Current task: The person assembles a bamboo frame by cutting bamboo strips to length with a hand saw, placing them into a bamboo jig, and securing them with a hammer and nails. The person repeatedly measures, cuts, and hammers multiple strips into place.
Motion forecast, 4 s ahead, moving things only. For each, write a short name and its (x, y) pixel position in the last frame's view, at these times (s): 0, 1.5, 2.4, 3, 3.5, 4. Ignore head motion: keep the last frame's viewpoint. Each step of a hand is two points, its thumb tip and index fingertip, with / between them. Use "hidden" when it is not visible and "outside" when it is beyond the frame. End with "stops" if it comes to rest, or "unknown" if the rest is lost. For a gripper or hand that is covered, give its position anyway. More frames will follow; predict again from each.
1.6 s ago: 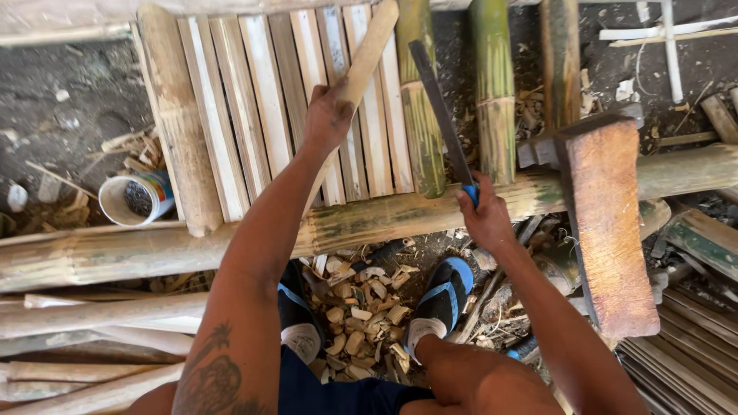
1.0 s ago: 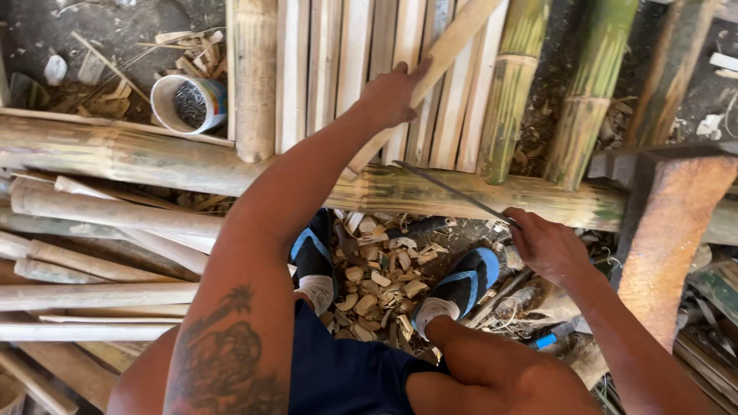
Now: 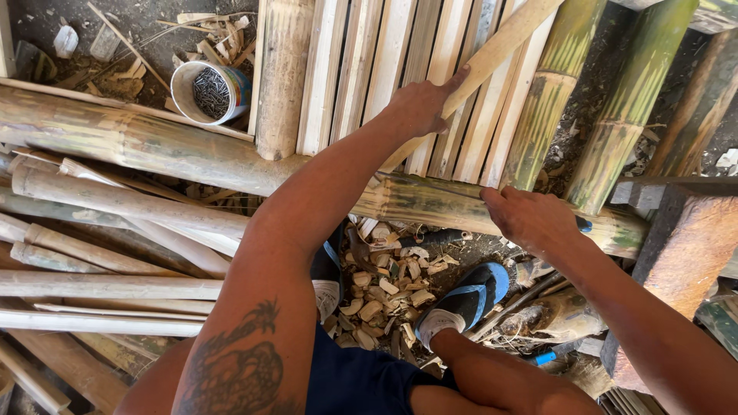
flat pale bamboo strip: (470, 78) (636, 221) (610, 225) (627, 227) (630, 240) (619, 231)
machete with blue handle: (467, 193) outside outside outside outside (723, 312)
left hand: (443, 133)/(464, 65) (694, 288)/(704, 279) (679, 293)/(668, 286) (689, 305)/(667, 296) (686, 302)/(670, 289) (688, 292)/(674, 286)
right hand: (491, 211)/(498, 205) (734, 392)/outside (714, 374)/(713, 368) (707, 369)/(708, 370) (678, 358)/(701, 368) (664, 361)/(674, 367)

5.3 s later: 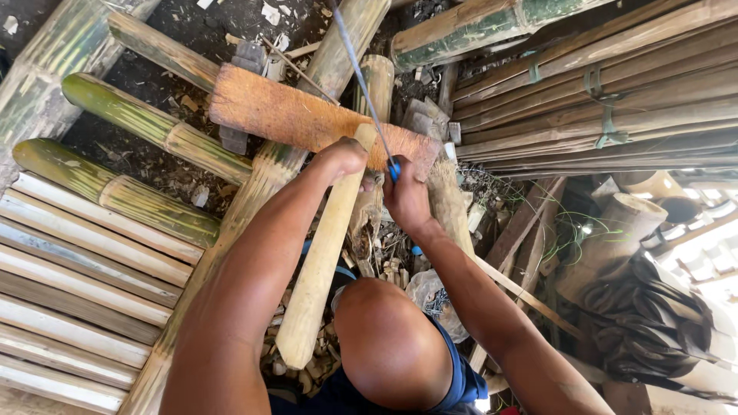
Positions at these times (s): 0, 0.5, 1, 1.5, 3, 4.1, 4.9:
flat pale bamboo strip: (330, 236) (315, 247) (29, 235) (16, 266) outside stops
machete with blue handle: (363, 90) (377, 108) (391, 130) hidden hidden (385, 167) (385, 167)
claw hammer: hidden hidden (224, 328) hidden (143, 391) (57, 146) (61, 148)
left hand: (362, 158)/(365, 162) (354, 163)/(347, 148) (99, 290)/(99, 266) (113, 332)/(69, 308) outside outside outside
right hand: (388, 176)/(401, 161) (389, 180)/(403, 167) (321, 199)/(320, 169) (73, 244)/(15, 230) (151, 383)/(133, 384) (57, 173)/(75, 178) (63, 173)/(76, 178)

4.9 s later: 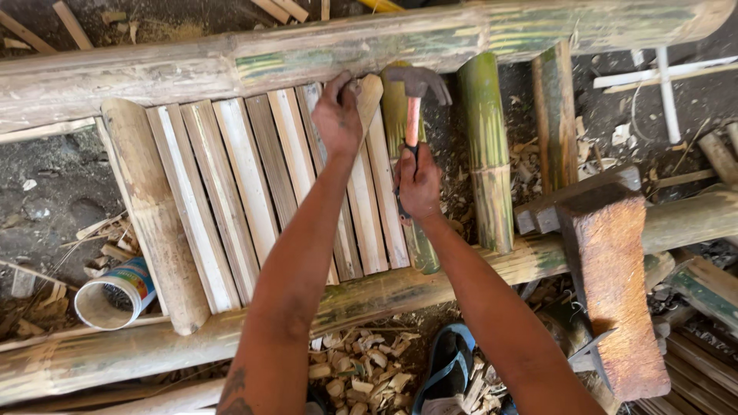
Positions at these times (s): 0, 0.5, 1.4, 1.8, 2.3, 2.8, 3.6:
flat pale bamboo strip: (352, 144) (352, 144) (352, 144) (352, 144) (352, 144) (336, 176) (304, 203)
claw hammer: (413, 124) (407, 115) (399, 109) (422, 113) (401, 98) (395, 193) (315, 294)
left hand: (346, 89)/(346, 74) (361, 86)/(359, 80) (351, 92)/(342, 74) (350, 96)/(346, 74) (349, 98)/(341, 66) (305, 260)/(294, 240) (183, 265)/(185, 267)
right hand: (407, 151)/(401, 156) (417, 148)/(420, 139) (405, 145)/(409, 144) (416, 138)/(413, 129) (402, 136)/(412, 132) (394, 218)/(400, 217) (321, 327)/(333, 315)

